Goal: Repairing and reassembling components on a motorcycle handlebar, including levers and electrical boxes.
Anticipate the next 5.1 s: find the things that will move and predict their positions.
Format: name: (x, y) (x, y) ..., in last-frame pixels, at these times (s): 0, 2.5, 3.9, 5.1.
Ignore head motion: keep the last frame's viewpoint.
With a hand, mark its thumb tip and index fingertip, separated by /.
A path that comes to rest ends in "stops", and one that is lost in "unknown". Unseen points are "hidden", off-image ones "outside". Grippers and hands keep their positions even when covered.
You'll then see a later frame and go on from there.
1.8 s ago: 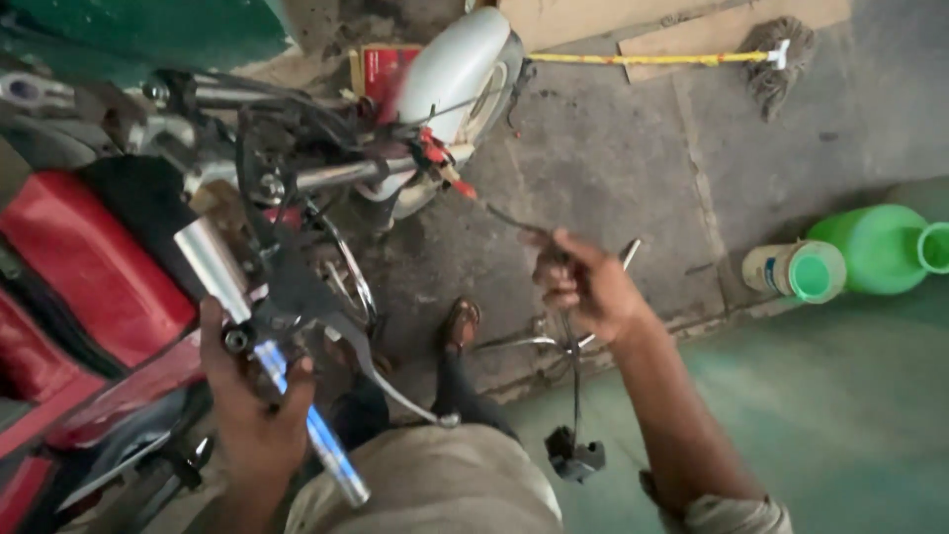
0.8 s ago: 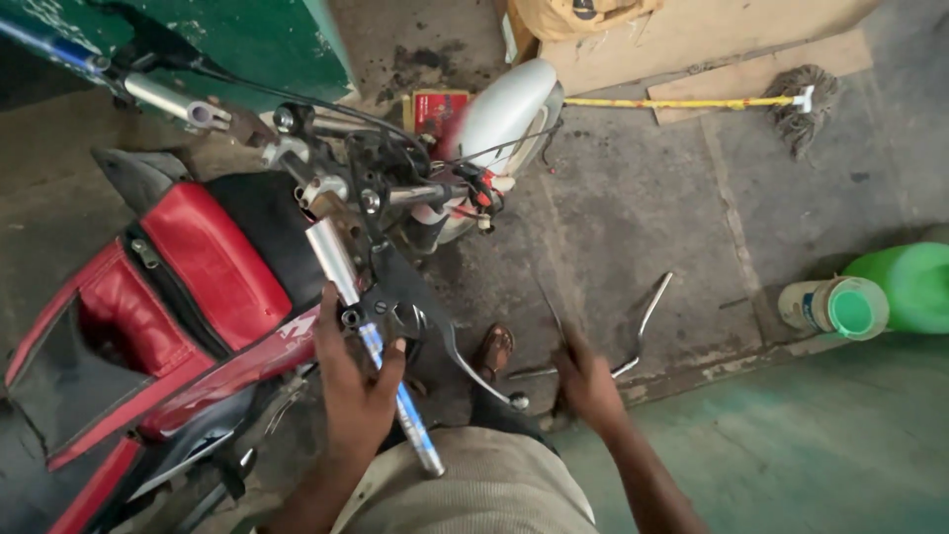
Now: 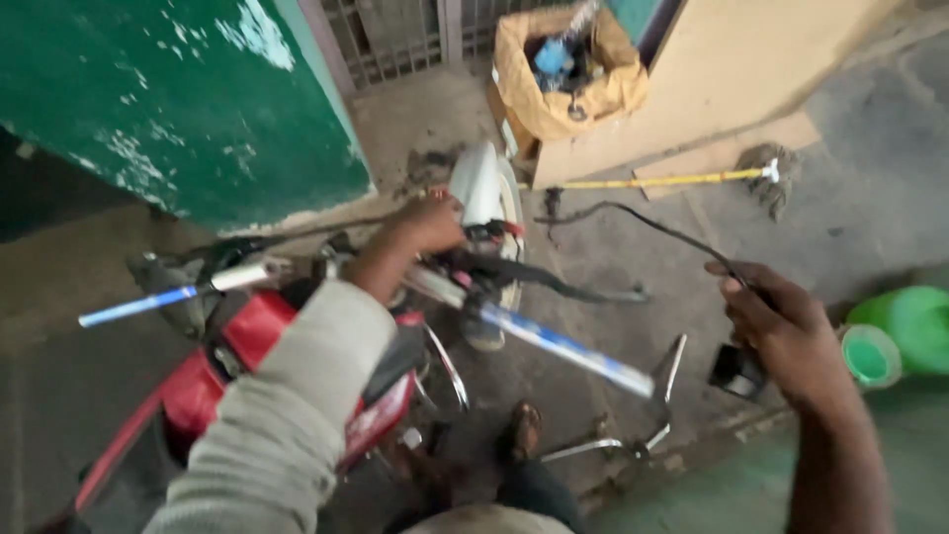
black switch box with cable and red connectors: (737, 371) (605, 156) (689, 230) (349, 291)
left hand: (464, 232)/(461, 211) (370, 304)/(364, 291) (455, 221)/(459, 228) (338, 245)/(356, 255)
right hand: (731, 288)/(713, 272) (584, 136)/(579, 129) (685, 270)/(676, 249) (509, 265)/(499, 255)

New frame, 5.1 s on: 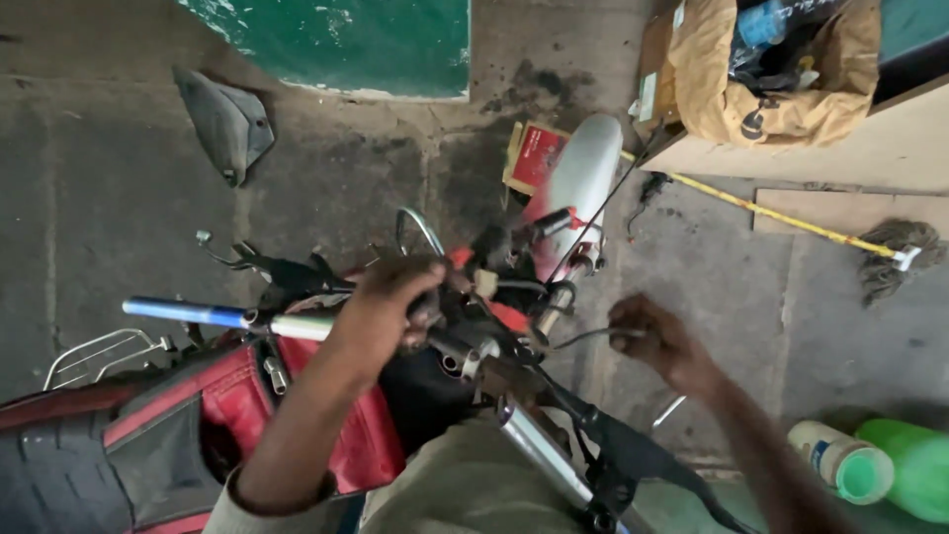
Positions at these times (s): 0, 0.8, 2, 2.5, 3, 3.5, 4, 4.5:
black switch box with cable and red connectors: (427, 311) (465, 351) (387, 348) (402, 339) (449, 276) (725, 432) (526, 251) (537, 276)
left hand: (437, 273)/(454, 288) (451, 369)/(457, 384) (322, 355)/(340, 364) (364, 338)/(382, 342) (478, 277)/(471, 243) (592, 294)/(593, 285) (548, 279)/(560, 236) (541, 288)/(558, 247)
right hand: (624, 346)/(616, 320) (485, 367)/(466, 337) (549, 319)/(552, 267) (564, 352)/(561, 331) (737, 389)/(733, 360) (829, 384)/(852, 370) (899, 335)/(891, 338) (700, 354)/(676, 314)

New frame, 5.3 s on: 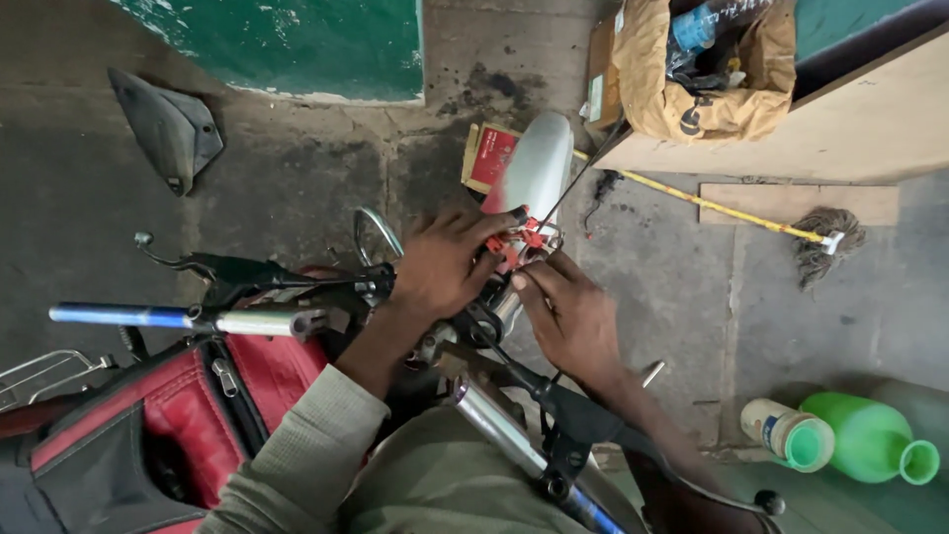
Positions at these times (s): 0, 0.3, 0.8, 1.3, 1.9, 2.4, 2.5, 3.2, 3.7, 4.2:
black switch box with cable and red connectors: (497, 252) (497, 255) (500, 250) (502, 256) (504, 269) (480, 235) (496, 245) (477, 325) (422, 327) (726, 394)
left hand: (497, 258)/(508, 216) (491, 262)/(514, 216) (493, 256)/(519, 206) (491, 263)/(513, 214) (487, 270)/(509, 222) (489, 239)/(488, 209) (501, 240)/(496, 201) (502, 284)/(506, 302) (422, 292)/(423, 286) (554, 346)/(607, 295)
right hand: (521, 280)/(518, 272) (518, 276)/(522, 294) (522, 262)/(530, 291) (519, 263)/(518, 264) (502, 277)/(511, 260) (600, 316)/(603, 264) (628, 312)/(643, 240) (653, 199)/(643, 175) (617, 282)/(601, 273) (616, 382)/(597, 348)

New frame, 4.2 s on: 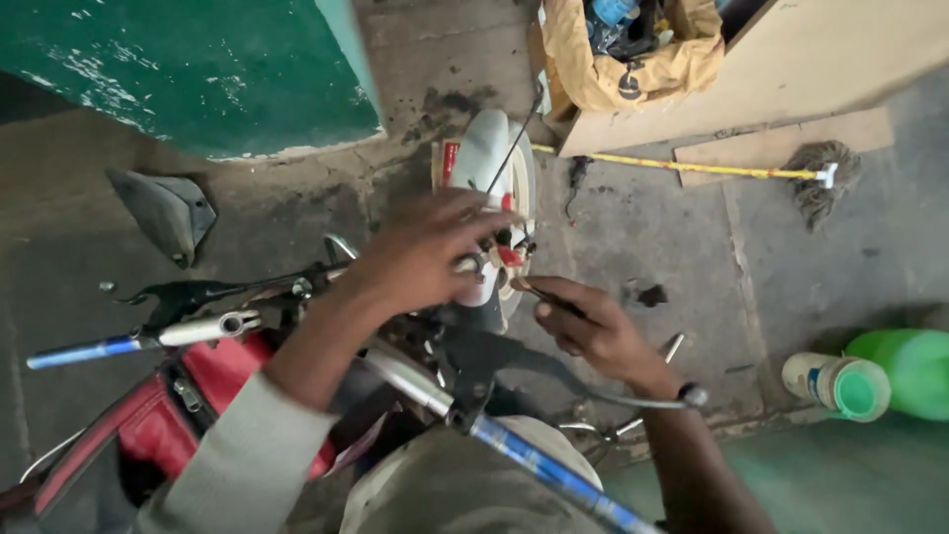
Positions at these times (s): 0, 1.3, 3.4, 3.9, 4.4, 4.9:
black switch box with cable and red connectors: (649, 295) (555, 498) (481, 467) (479, 466) (477, 498) (490, 474)
left hand: (474, 287)/(504, 225) (363, 184)/(374, 173) (465, 474)/(486, 442) (471, 492)/(478, 444) outside/(483, 464) (490, 515)/(494, 446)
right hand: (543, 310)/(525, 286) (581, 395)/(566, 367) unknown

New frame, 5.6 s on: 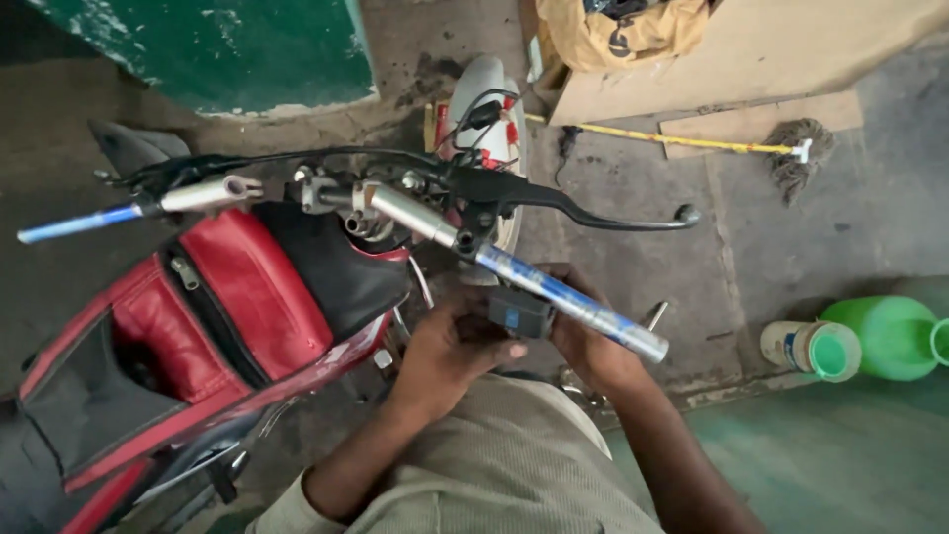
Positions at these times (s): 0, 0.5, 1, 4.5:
black switch box with cable and red connectors: (520, 313) (510, 302) (492, 276) (551, 310)
left hand: (516, 352)/(503, 305) (493, 349)/(480, 302) (503, 313)/(462, 282) (522, 334)/(532, 298)
right hand: (582, 304)/(534, 277) (545, 305)/(515, 289) (551, 308)/(539, 280) unknown

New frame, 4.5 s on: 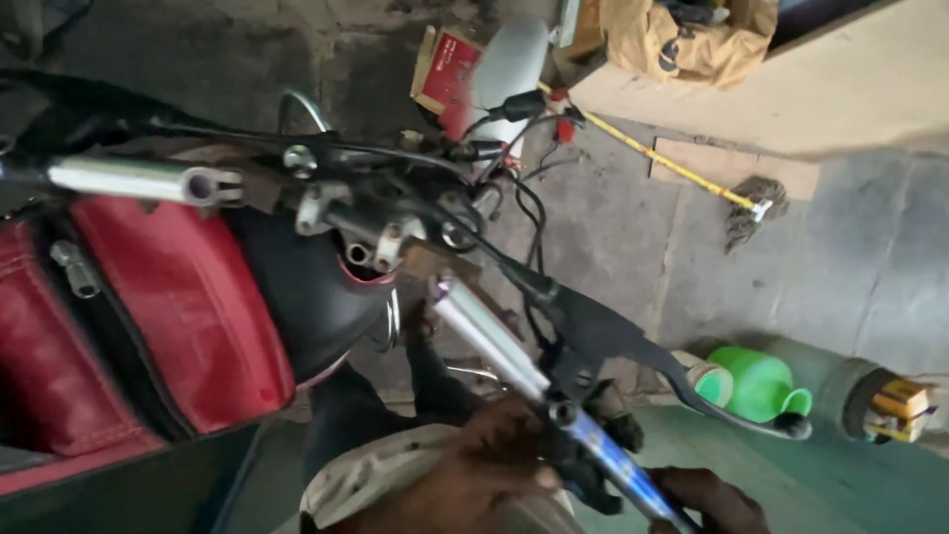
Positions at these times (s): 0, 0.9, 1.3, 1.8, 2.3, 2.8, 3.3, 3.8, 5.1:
black switch box with cable and red connectors: (586, 460) (458, 452) (474, 468) (480, 463) (469, 443) (482, 480) (497, 502) (560, 480) (593, 452)
blue and silver handlebar with black lever: hidden (559, 438) (558, 419) (563, 425) (567, 424) (618, 395) (667, 400) (617, 390) (594, 436)
left hand: (543, 482)/(560, 423) (419, 486)/(446, 422) (437, 485)/(457, 412) (448, 476)/(462, 448) (428, 465)/(446, 407) (445, 495)/(464, 459) (467, 527)/(490, 465) (531, 505)/(537, 443) (566, 460)/(558, 400)

